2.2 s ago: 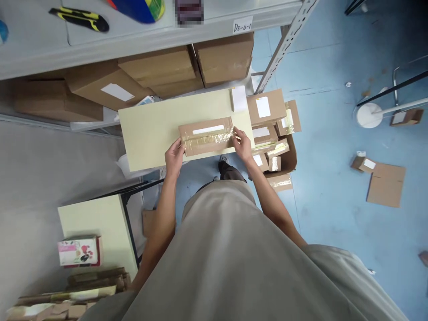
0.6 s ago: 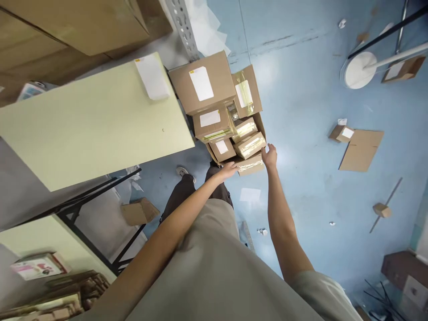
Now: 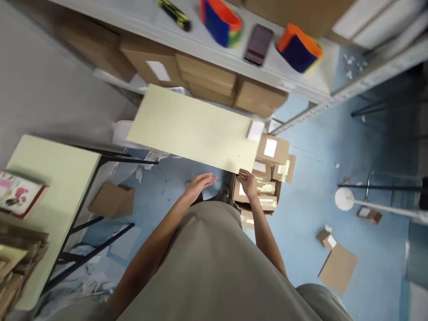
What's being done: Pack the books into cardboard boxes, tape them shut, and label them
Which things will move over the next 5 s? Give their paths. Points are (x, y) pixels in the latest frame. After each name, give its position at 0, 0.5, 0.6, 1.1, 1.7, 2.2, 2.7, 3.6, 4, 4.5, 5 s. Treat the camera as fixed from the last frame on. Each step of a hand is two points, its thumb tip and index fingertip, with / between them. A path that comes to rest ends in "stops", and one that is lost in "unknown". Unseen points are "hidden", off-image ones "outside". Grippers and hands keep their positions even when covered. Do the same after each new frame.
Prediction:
white and pink book titled Beautiful: (17, 193) (17, 193) (17, 193) (17, 193) (17, 190) outside (13, 130) (143, 106) (125, 88) (137, 98) (129, 94)
left hand: (213, 177)/(215, 176) (77, 179)/(97, 174) (58, 181)/(81, 176) outside/(9, 197) (4, 193)/outside outside outside (102, 95)/(118, 102) (89, 83)/(104, 87) (95, 89)/(109, 90) (95, 90)/(112, 95)
right hand: (238, 176)/(238, 171) (122, 161)/(130, 154) (105, 159)/(113, 154) (27, 155)/(33, 154) outside outside outside/(14, 138) (130, 92)/(142, 95) (126, 86)/(137, 86) (122, 82)/(130, 87) (124, 84)/(140, 77)

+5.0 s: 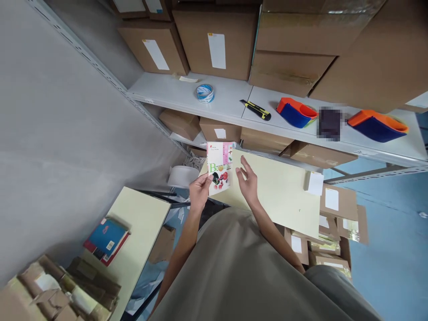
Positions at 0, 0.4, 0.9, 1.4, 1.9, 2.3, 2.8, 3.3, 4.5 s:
white and pink book titled Beautiful: (220, 167) (229, 164) (225, 175) (221, 165) (219, 172) (234, 170) (211, 170) (195, 183) (219, 175)
left hand: (214, 176)/(215, 172) (230, 184)/(224, 171) (212, 180)/(213, 175) (225, 183)/(223, 175) (209, 176)/(209, 174) (223, 187)/(228, 181) (203, 171)/(202, 166) (205, 183)/(208, 181) (206, 181)/(206, 182)
right hand: (235, 170)/(237, 159) (235, 166)/(231, 166) (235, 170)/(233, 165) (222, 175)/(220, 171) (232, 173)/(229, 169) (229, 171)/(228, 168) (226, 172)/(226, 172) (202, 195)/(200, 195) (235, 169)/(233, 179)

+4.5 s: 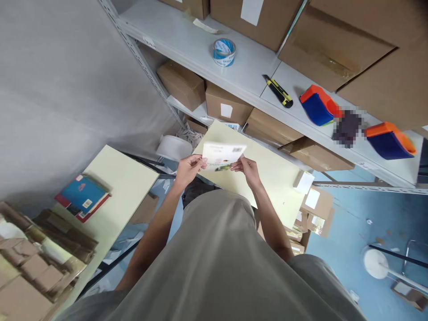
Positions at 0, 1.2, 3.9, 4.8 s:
white and pink book titled Beautiful: (223, 156) hidden (220, 140) (220, 140)
long folding cardboard box with old tape: outside outside outside (245, 172)
left hand: (207, 159)/(205, 160) (189, 164)/(187, 163) unknown

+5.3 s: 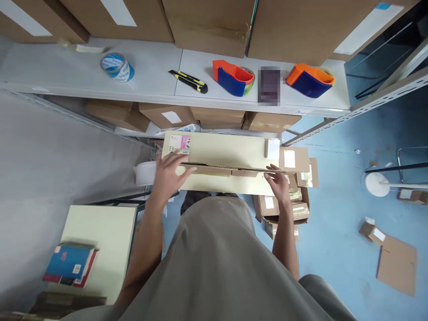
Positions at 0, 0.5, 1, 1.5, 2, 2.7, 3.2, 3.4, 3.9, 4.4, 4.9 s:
long folding cardboard box with old tape: (224, 170) (226, 165) (218, 167) (213, 166) (216, 165) (222, 168) (221, 171) (221, 169) (217, 161) (220, 156) (225, 161)
left hand: (192, 168)/(190, 158) (175, 158)/(169, 150) (173, 167)/(171, 170) (174, 167)/(176, 171) (185, 173)/(185, 167) (212, 171)/(192, 146) (195, 170)/(196, 170) (195, 167)/(190, 161) (187, 158)/(193, 158) (193, 156)/(190, 150) (205, 158)/(203, 154)
right hand: (266, 174)/(269, 166) (273, 160)/(271, 164) (265, 156)/(263, 151) (258, 155)/(255, 158) (259, 154)/(259, 147) (240, 175)/(248, 165) (252, 173)/(255, 169) (256, 167)/(259, 162) (256, 157)/(247, 156) unknown

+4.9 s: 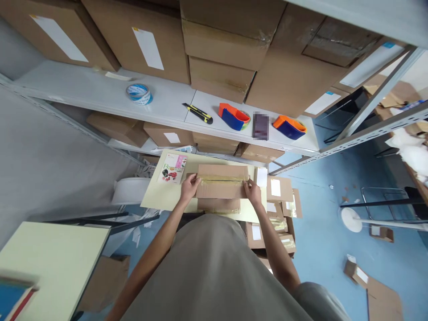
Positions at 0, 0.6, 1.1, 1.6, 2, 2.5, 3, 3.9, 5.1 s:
long folding cardboard box with old tape: (222, 183) (221, 192) stops
blue and orange tape dispenser: (234, 117) (233, 114) (226, 163) (218, 182) (202, 188) (200, 186) (205, 184) (198, 192) (210, 171)
left hand: (201, 179)/(199, 176) (221, 144)/(225, 141) (209, 188)/(209, 177) (213, 200)/(208, 194) (202, 203)/(198, 199) (200, 202)/(196, 198) (206, 199)/(200, 195) (184, 187)/(186, 177) (182, 177)/(183, 181)
right hand: (245, 182)/(245, 185) (232, 121)/(234, 114) (219, 172)/(220, 165) (215, 195)/(210, 187) (216, 195)/(214, 204) (228, 189)/(221, 189) (226, 190)/(220, 184) (201, 205)/(207, 200) (195, 174)/(216, 174)

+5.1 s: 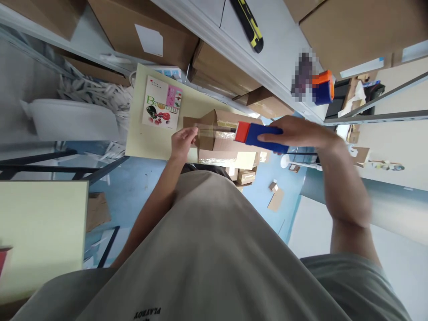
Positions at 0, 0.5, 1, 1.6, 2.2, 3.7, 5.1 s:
blue and orange tape dispenser: (261, 136) (248, 123) (241, 122) (244, 129) (285, 136) (269, 144) (299, 52)
left hand: (201, 129)/(199, 133) (207, 128)/(202, 135) (208, 136)/(198, 125) (217, 141)/(219, 129) (218, 141)/(220, 131) (224, 142)/(221, 130) (239, 122)/(233, 103)
right hand: (256, 142)/(271, 143) (243, 113)/(261, 114) (231, 123)/(253, 120) (235, 133)/(256, 129) (280, 137)/(293, 140) (267, 146)/(267, 145) (283, 95)/(296, 75)

